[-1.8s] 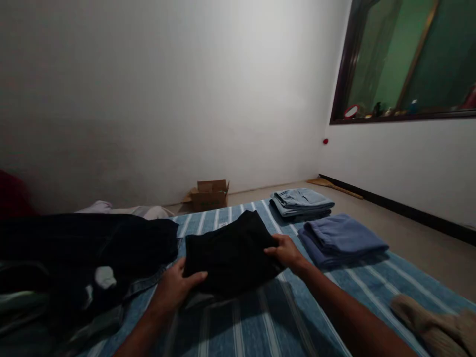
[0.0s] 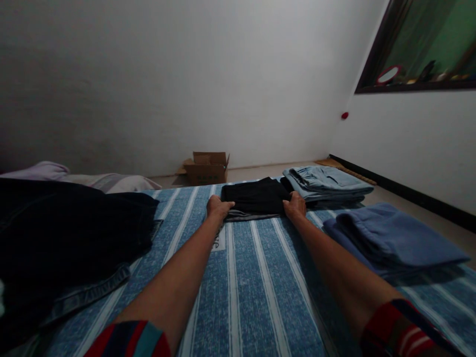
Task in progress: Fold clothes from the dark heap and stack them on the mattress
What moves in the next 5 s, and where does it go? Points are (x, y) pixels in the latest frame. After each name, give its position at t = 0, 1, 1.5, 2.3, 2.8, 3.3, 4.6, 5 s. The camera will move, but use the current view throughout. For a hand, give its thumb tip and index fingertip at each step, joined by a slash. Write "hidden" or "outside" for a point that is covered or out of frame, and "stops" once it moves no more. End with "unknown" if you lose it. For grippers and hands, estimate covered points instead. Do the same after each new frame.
left hand: (233, 204)/(223, 199) (234, 205)/(227, 194) (233, 201)/(230, 191) (244, 211)/(243, 201) (235, 242)/(227, 226) (196, 338)/(184, 299) outside unknown
right hand: (284, 199)/(289, 196) (287, 200)/(283, 194) (287, 199)/(284, 195) (261, 210)/(268, 198) (263, 228)/(272, 213) (263, 324)/(272, 284) outside/(285, 351) outside/(284, 356)

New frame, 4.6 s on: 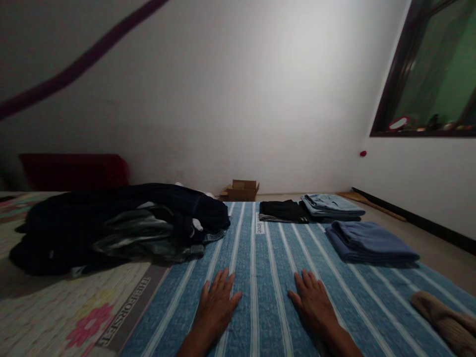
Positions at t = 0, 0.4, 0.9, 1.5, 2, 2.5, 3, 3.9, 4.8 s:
dark navy pants with white logo: (152, 198) (152, 198) (152, 198) (152, 198) (152, 198) (153, 200) (151, 202) (183, 297) (197, 294)
right hand: (290, 292)/(296, 275) (290, 291)/(295, 276) (292, 297)/(297, 280) (300, 309)/(296, 291) (292, 299)/(296, 282) (291, 297)/(295, 280) (295, 303)/(297, 286) (306, 306)/(302, 288) (280, 309)/(278, 292)

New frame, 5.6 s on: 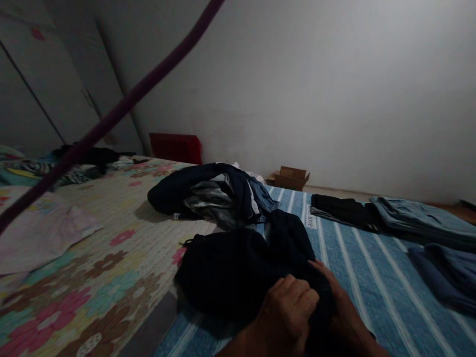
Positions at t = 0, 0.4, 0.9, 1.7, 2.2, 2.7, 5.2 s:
dark navy pants with white logo: (253, 266) (269, 266) (285, 277) (319, 264) (350, 279) (368, 280) hidden
left hand: (312, 323)/(320, 307) (289, 316)/(297, 304) unknown
right hand: (312, 294)/(307, 268) (338, 279)/(333, 282) (362, 285)/(354, 278) (294, 302)/(297, 267) (373, 292)/(372, 268) outside unknown

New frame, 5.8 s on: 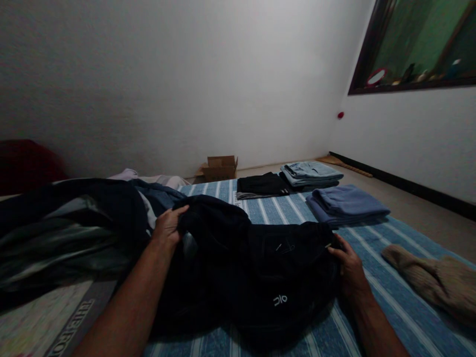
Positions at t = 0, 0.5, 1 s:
dark navy pants with white logo: (245, 270) (256, 278) (261, 261)

